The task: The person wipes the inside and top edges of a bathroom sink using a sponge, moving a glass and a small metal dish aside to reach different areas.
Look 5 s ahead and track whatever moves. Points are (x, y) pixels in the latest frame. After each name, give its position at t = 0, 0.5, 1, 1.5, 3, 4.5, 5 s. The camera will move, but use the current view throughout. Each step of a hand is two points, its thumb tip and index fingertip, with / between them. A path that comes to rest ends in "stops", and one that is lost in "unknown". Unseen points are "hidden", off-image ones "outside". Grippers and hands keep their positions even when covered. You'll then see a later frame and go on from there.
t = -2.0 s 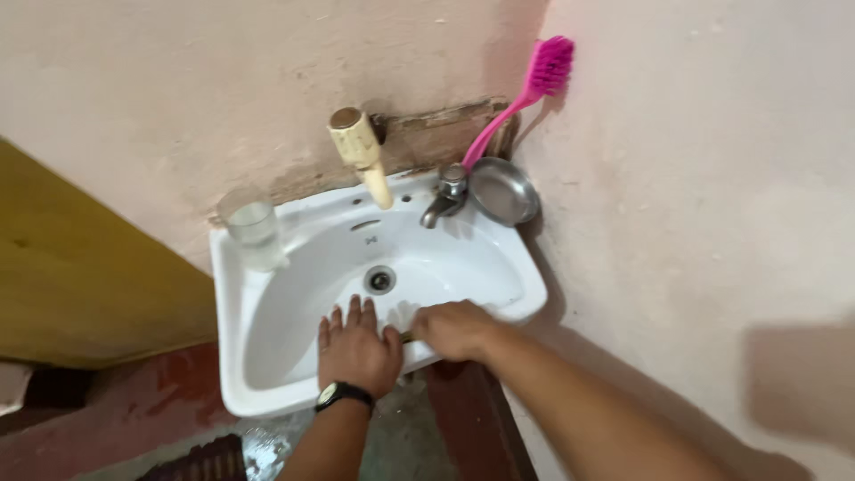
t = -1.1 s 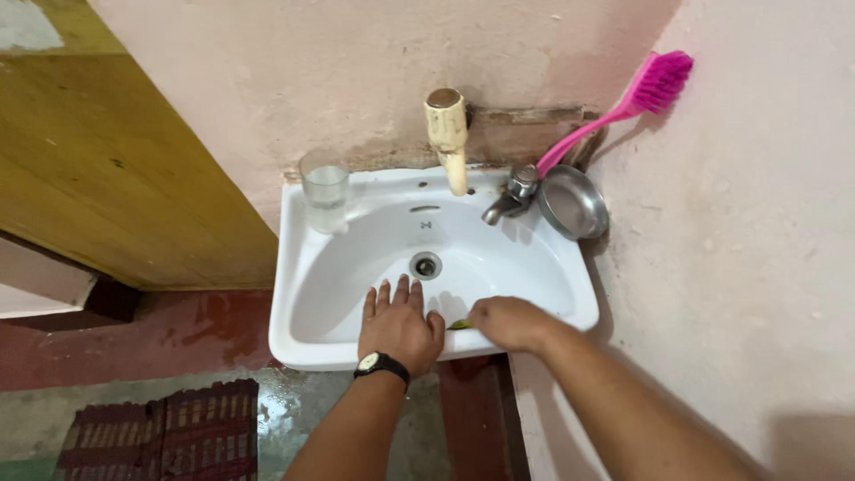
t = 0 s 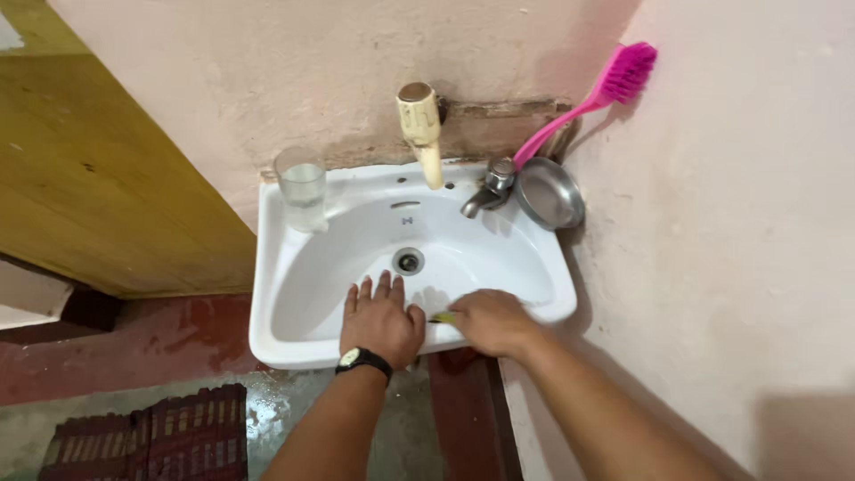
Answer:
yellow-green scouring sponge: (448, 318) (474, 312) (447, 311) (450, 313) (309, 346) (256, 306) (261, 310)
left hand: (411, 307)/(393, 276) (407, 309)/(392, 277) (402, 305)/(390, 277) (335, 322)/(324, 285) (271, 293)/(253, 265) (230, 330)/(230, 306) (233, 326)/(231, 300)
right hand: (449, 314)/(452, 316) (460, 322)/(461, 306) (441, 338)/(431, 307) (442, 343)/(433, 305) (325, 363)/(313, 321) (253, 338)/(241, 300) (269, 356)/(247, 313)

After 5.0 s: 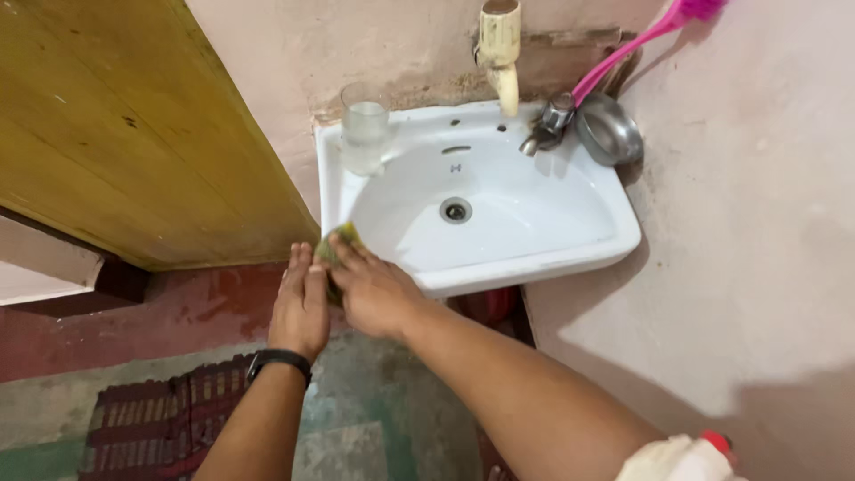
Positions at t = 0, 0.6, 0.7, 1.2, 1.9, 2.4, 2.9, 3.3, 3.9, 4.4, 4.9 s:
yellow-green scouring sponge: (338, 254) (429, 280) (446, 279) (481, 274) (533, 260) (544, 259) (578, 242) (595, 237) (611, 222) (596, 200) (588, 187)
left hand: (314, 267)/(304, 246) (388, 294)/(357, 259) (399, 296)/(365, 260) (421, 299)/(389, 260) (485, 288)/(459, 247) (501, 281)/(465, 242) (545, 267)/(510, 226) (557, 265)/(519, 223) (555, 263)/(519, 224) (545, 260)/(520, 221) (538, 253)/(512, 216)
right hand: (350, 299)/(323, 257) (462, 311)/(416, 269) (479, 311)/(434, 265) (509, 303)/(467, 258) (547, 291)/(520, 248) (561, 294)/(533, 249) (585, 273)/(562, 231) (599, 266)/(582, 224) (596, 244)/(593, 219) (576, 231)/(574, 206) (560, 225)/(566, 197)

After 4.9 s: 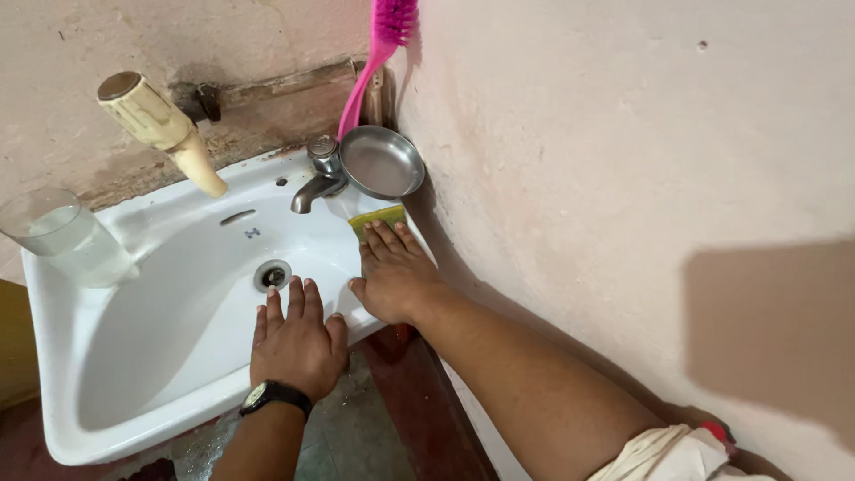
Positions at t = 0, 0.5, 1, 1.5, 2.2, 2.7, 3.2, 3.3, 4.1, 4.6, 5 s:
yellow-green scouring sponge: (378, 226) (366, 221) (341, 215) (324, 221) (365, 258) (362, 266) (344, 266) (342, 268) (336, 236) (360, 269) (366, 248)
left hand: (334, 318)/(304, 281) (331, 321)/(303, 282) (274, 334)/(249, 284) (234, 338)/(200, 296) (236, 337)/(219, 298) (271, 328)/(253, 292) (295, 316)/(267, 285) (295, 317)/(267, 286) (292, 317)/(266, 289) stops
right hand: (352, 280)/(366, 240) (332, 278)/(355, 232) (309, 271)/(329, 219) (308, 272)/(316, 223) (338, 288)/(352, 284) (344, 293)/(352, 294) (340, 283)/(343, 282) (343, 282)/(345, 279) (343, 276)/(341, 240) (346, 293)/(354, 285) (361, 294)/(361, 271)

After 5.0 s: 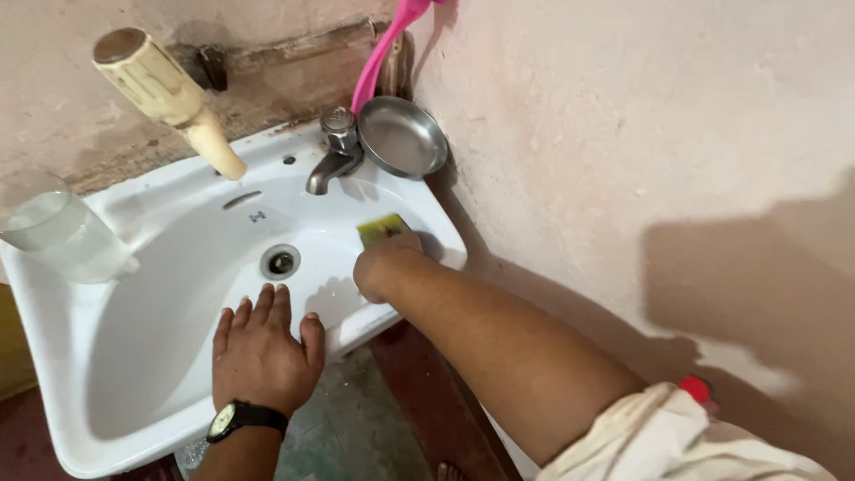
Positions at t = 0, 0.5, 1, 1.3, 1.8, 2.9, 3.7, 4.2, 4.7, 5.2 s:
yellow-green scouring sponge: (383, 235) (367, 223) (354, 302) (365, 243) (349, 228) (339, 236) (316, 297) (326, 243) (319, 273) (340, 270)
right hand: (381, 286)/(378, 260) (370, 269)/(367, 239) (373, 290)/(375, 288) (368, 286)/(370, 271) (354, 267)/(349, 239) (360, 278)/(353, 253) (327, 310)/(335, 299) (350, 273)/(341, 262) (335, 285)/(334, 283) (334, 295)/(348, 284)

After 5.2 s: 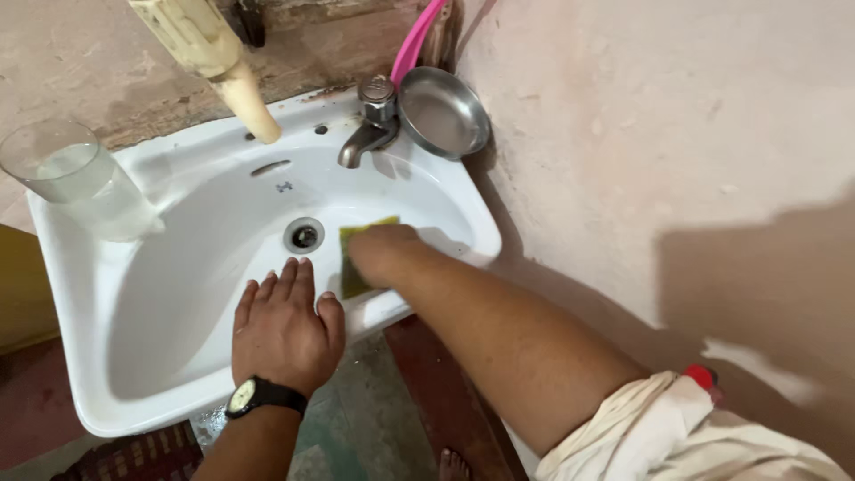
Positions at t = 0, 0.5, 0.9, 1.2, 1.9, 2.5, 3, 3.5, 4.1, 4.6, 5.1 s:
yellow-green scouring sponge: (363, 253) (348, 199) (332, 273) (375, 245) (405, 239) (413, 211) (433, 220) (395, 255) (340, 190) (347, 278) (362, 234)
right hand: (357, 278)/(370, 268) (370, 235)/(353, 204) (347, 282)/(354, 278) (364, 248)/(370, 251) (395, 257)/(399, 255) (411, 261)/(409, 245) (413, 267)/(415, 258) (397, 277)/(403, 274) (364, 229)/(353, 198) (361, 280)/(364, 275) (380, 261)/(375, 256)

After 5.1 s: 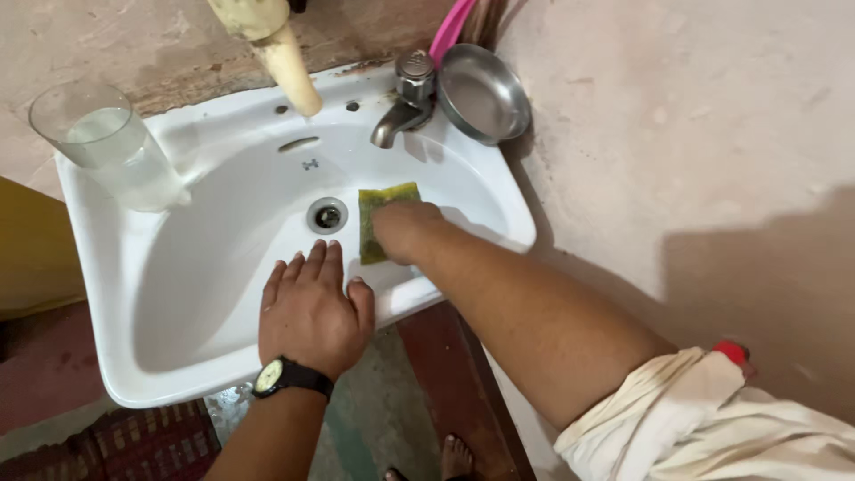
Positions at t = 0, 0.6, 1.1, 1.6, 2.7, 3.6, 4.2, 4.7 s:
yellow-green scouring sponge: (385, 216) (390, 201) (372, 268) (375, 221) (388, 232) (367, 262) (372, 260) (376, 257)
right hand: (401, 245)/(396, 239) (396, 235)/(390, 209) (392, 268)/(389, 263) (378, 234)/(377, 232) (390, 248)/(391, 247) (397, 270)/(397, 271) (347, 272)/(348, 266) (403, 260)/(401, 262)

